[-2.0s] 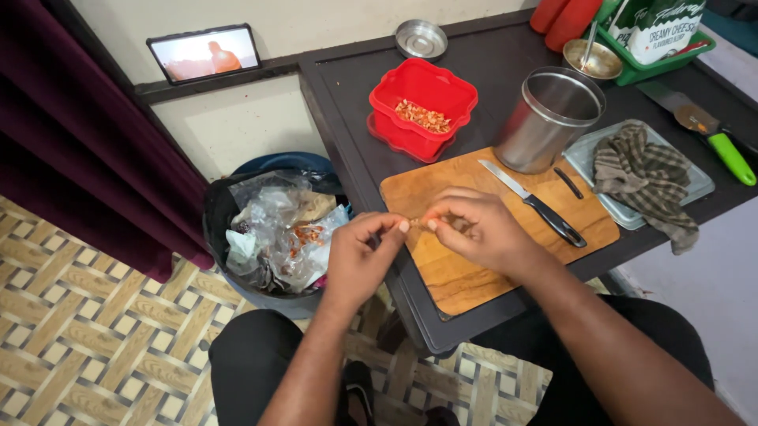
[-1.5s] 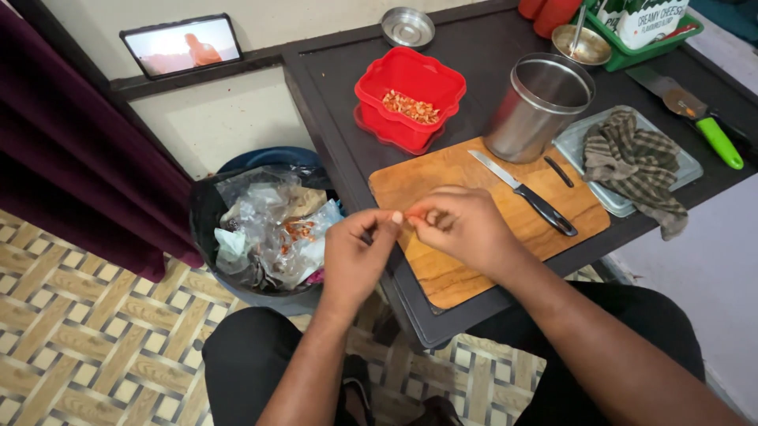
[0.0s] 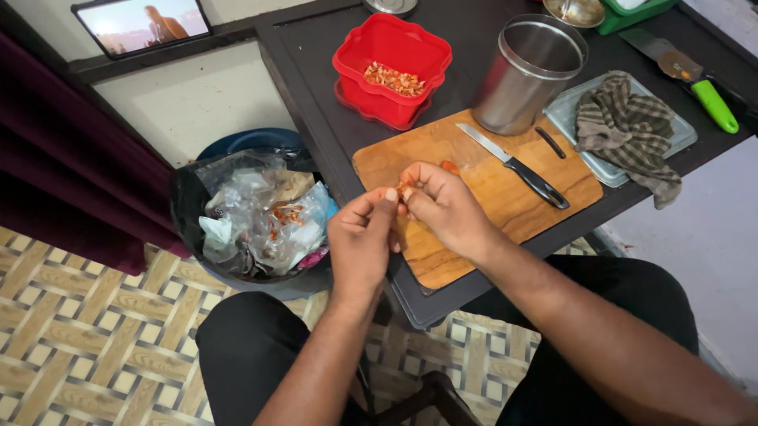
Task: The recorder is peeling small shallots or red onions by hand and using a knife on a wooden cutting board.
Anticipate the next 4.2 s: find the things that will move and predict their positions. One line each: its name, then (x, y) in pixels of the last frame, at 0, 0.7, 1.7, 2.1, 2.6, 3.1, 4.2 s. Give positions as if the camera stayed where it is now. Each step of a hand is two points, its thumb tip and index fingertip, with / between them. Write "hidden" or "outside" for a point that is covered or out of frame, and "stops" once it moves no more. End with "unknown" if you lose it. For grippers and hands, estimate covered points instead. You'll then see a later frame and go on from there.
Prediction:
small orange food scrap: (402, 192) (394, 189) (385, 215) (390, 223) (416, 244) (369, 211) hidden
left hand: (391, 194)/(404, 197) (387, 195)/(384, 193) (378, 226)/(371, 215) (379, 245)/(372, 229) (407, 254)/(403, 240) (359, 213)/(360, 209) (455, 179)/(438, 172)
right hand: (404, 193)/(403, 193) (410, 192)/(404, 182) (398, 205)/(390, 211) (405, 222)/(400, 219) (434, 251)/(434, 242) (445, 146)/(443, 140) (462, 117)/(461, 109)

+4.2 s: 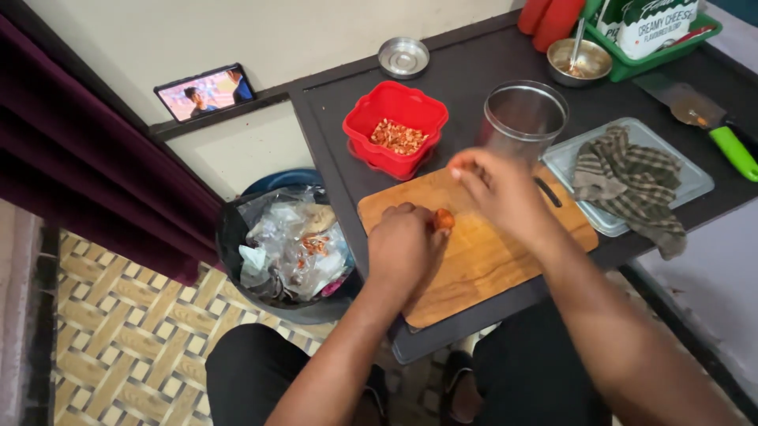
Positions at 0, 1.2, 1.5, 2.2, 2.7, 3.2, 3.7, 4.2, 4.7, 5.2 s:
checked grey-brown cloth: (627, 182) outside outside outside (587, 210) outside (538, 114) (725, 193) (625, 167) (658, 195)
orange-red food chunk: (443, 219) (445, 247) stops
left hand: (446, 233)/(432, 225) (752, 292)/(728, 233) outside outside (592, 213)/(588, 191) (652, 251)/(632, 215) (643, 248)/(629, 213) (655, 239)/(634, 217) (645, 233)/(626, 213) (641, 232)/(629, 218)

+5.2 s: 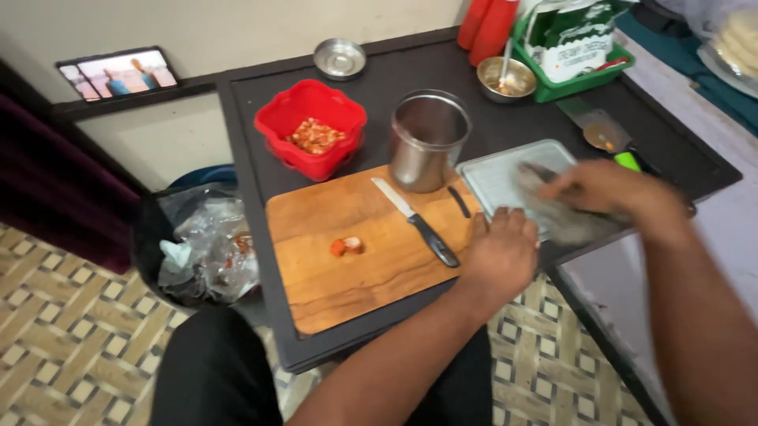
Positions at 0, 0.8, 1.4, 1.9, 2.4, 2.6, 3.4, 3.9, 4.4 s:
black-handled paring knife: (413, 219) (403, 225) (403, 237) (366, 281) (364, 277) (353, 260) (416, 292) (389, 298) (387, 289)
checked grey-brown cloth: (563, 209) (527, 180) stops
orange-red food chunk: (345, 246) (340, 256) (343, 247) (343, 247) (341, 245) (340, 245) (361, 251) stops
left hand: (533, 243)/(526, 228) (341, 271)/(338, 254) (336, 243)/(334, 235) (346, 254)/(344, 238) (343, 250)/(342, 244) (344, 251)/(342, 244) (356, 247)/(367, 231) (366, 256)/(360, 248) (364, 259)/(364, 250)
right hand: (568, 201)/(540, 192) (418, 247)/(428, 220) (420, 256)/(427, 238) (386, 313)/(383, 264) (381, 306)/(380, 261) (373, 300)/(374, 255) (432, 334)/(430, 276) (402, 331)/(405, 280) (401, 328)/(401, 280)

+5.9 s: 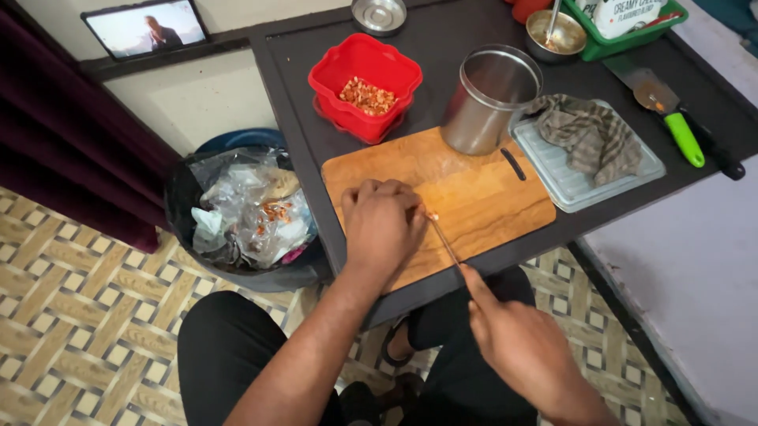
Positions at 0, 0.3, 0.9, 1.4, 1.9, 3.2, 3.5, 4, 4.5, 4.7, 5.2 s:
black-handled paring knife: (457, 264) (461, 247) (440, 249) (452, 248) (465, 203) (481, 203) stops
orange-red food chunk: (422, 211) (418, 210) (416, 210) hidden hidden hidden (399, 202) stops
small orange-white food piece: hidden hidden hidden hidden (435, 216) (435, 226) (432, 222) (433, 229) (441, 230) (444, 230) (461, 228)
left hand: (422, 211)/(418, 206) (417, 212)/(415, 207) (419, 217)/(414, 213) (427, 218)/(420, 205) (428, 222)/(431, 212) (424, 238)/(428, 224) (434, 234)/(425, 216) (434, 232)/(435, 232) (438, 238)/(436, 220) (440, 241)/(438, 220) (435, 237)/(439, 219)
right hand: (473, 306)/(468, 256) (468, 285)/(470, 237) (451, 279)/(451, 236) (461, 277)/(464, 233) (463, 215)/(466, 187) (446, 231)/(435, 220) (440, 231)/(435, 215) (443, 235)/(445, 223) (451, 237)/(442, 227) (455, 237)/(444, 230) (474, 233)/(460, 229)

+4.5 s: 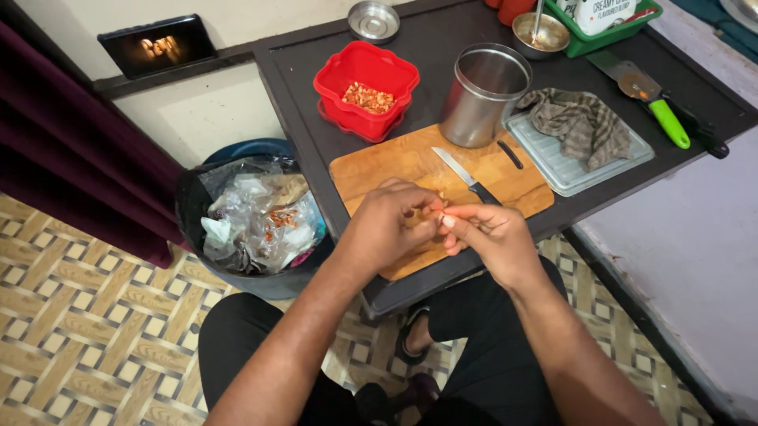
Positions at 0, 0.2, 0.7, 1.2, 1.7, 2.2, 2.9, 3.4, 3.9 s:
small orange-white food piece: (441, 217) (443, 217) (459, 216) (448, 222) (444, 223) (436, 216) (434, 210) (438, 216) (444, 223)
left hand: (438, 223)/(435, 207) (440, 226)/(437, 206) (435, 221)/(438, 205) (445, 225)/(446, 211) (449, 232)/(442, 228) (431, 219)/(434, 215) (429, 215)/(429, 218) (425, 223)/(426, 224) (440, 229)/(436, 222)
right hand: (450, 224)/(441, 216) (454, 224)/(442, 219) (471, 219)/(458, 217) (456, 228)/(455, 216) (452, 230)/(450, 221) (472, 216)/(463, 210) (442, 219)/(441, 206) (449, 221)/(446, 213) (450, 230)/(450, 220)

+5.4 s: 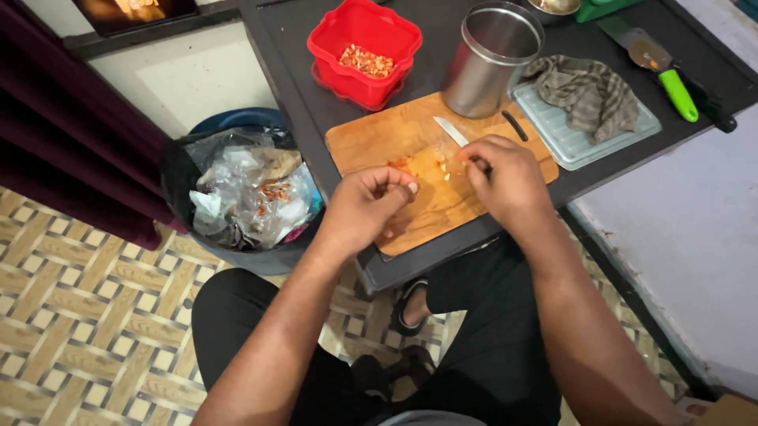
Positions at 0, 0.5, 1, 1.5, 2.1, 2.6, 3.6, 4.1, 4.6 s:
small orange-white food piece: (413, 185) (418, 188) (318, 202) (358, 201) (423, 210) (430, 211) (458, 192) (451, 199) (454, 192)
left hand: (411, 188)/(414, 192) (412, 193)/(420, 194) (310, 207)/(316, 198) (356, 213)/(360, 194) (418, 215)/(415, 199) (430, 217)/(428, 198) (451, 193)/(458, 199) (446, 204)/(447, 194) (452, 201)/(448, 190)
right hand: (469, 165)/(464, 153) (427, 197)/(420, 182) (303, 150)/(288, 126) (364, 208)/(365, 191) (426, 214)/(434, 205) (437, 217)/(443, 205) (464, 196)/(471, 188) (457, 204)/(461, 190) (458, 198)/(469, 187)

